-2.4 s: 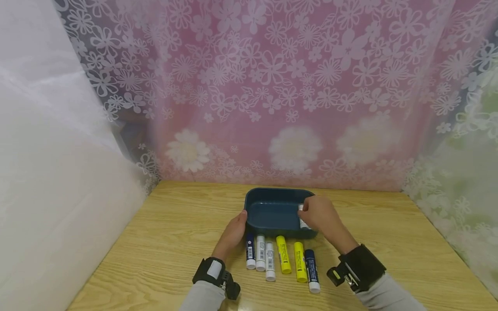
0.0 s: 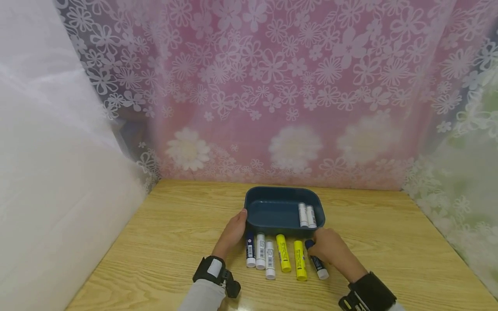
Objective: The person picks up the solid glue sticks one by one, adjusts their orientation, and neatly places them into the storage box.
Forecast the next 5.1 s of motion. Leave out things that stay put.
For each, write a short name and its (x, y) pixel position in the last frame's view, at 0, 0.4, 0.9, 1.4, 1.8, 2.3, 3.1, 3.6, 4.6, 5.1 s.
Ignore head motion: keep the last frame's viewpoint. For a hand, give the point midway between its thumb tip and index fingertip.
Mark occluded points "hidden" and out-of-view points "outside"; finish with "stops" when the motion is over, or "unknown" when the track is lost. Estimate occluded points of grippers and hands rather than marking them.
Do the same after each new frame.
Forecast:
dark blue glue stick: (317, 260) (316, 260) (317, 259) (318, 258) (318, 259) (317, 259) (319, 258) (320, 256) (316, 244) (319, 232)
right hand: (317, 252) (316, 253) (315, 252) (315, 251) (315, 252) (315, 251) (316, 249) (316, 249) (313, 237) (316, 225)

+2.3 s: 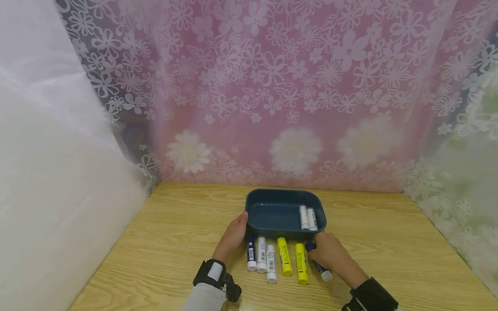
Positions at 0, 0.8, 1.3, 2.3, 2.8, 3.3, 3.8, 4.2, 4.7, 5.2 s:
dark blue glue stick: (318, 262) (320, 261) (321, 258) (318, 246) (320, 234) (315, 216) (307, 197) (306, 195) (304, 197) (302, 204)
right hand: (316, 254) (317, 252) (317, 252) (315, 239) (318, 228) (315, 209) (307, 194) (305, 191) (305, 192) (302, 198)

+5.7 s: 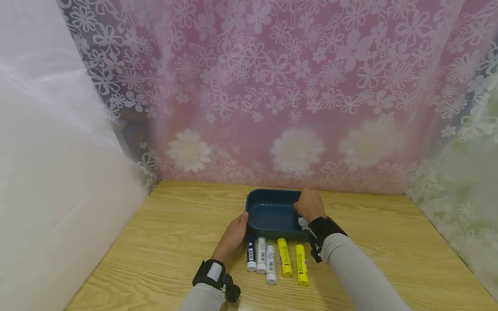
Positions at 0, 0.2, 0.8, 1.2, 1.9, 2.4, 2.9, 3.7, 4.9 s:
dark blue glue stick: (300, 213) (299, 215) (297, 217) (297, 218) (295, 218) (295, 218) (295, 218) (295, 218) (288, 217)

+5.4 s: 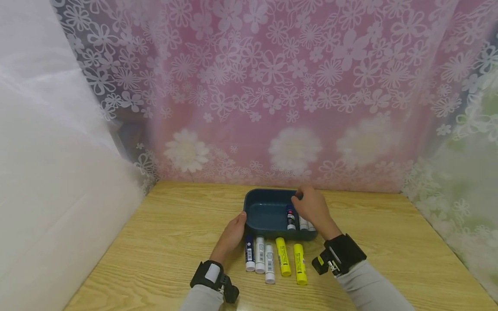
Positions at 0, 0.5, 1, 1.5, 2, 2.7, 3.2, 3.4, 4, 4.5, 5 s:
right hand: (298, 196) (298, 205) (302, 228) (303, 242) (302, 250) (302, 257) stops

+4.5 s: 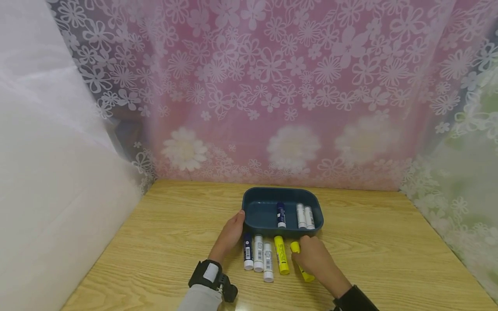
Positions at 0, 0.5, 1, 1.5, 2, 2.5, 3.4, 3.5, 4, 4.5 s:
yellow glue stick: (302, 262) (302, 262) (303, 259) (303, 246) (303, 235) (301, 225) (295, 192) (294, 192) (296, 193) (298, 205)
right hand: (301, 255) (300, 255) (302, 251) (302, 239) (302, 228) (300, 219) (295, 189) (294, 188) (296, 188) (299, 198)

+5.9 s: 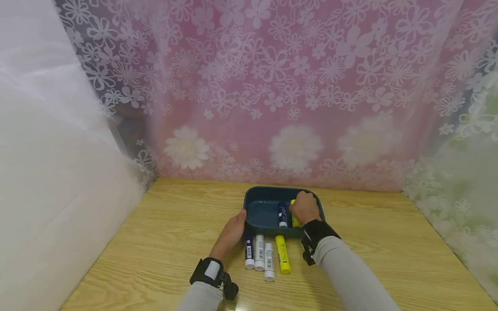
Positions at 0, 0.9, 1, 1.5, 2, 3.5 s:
right hand: (298, 208) (295, 209) (295, 209) (297, 210) (297, 210) (308, 200)

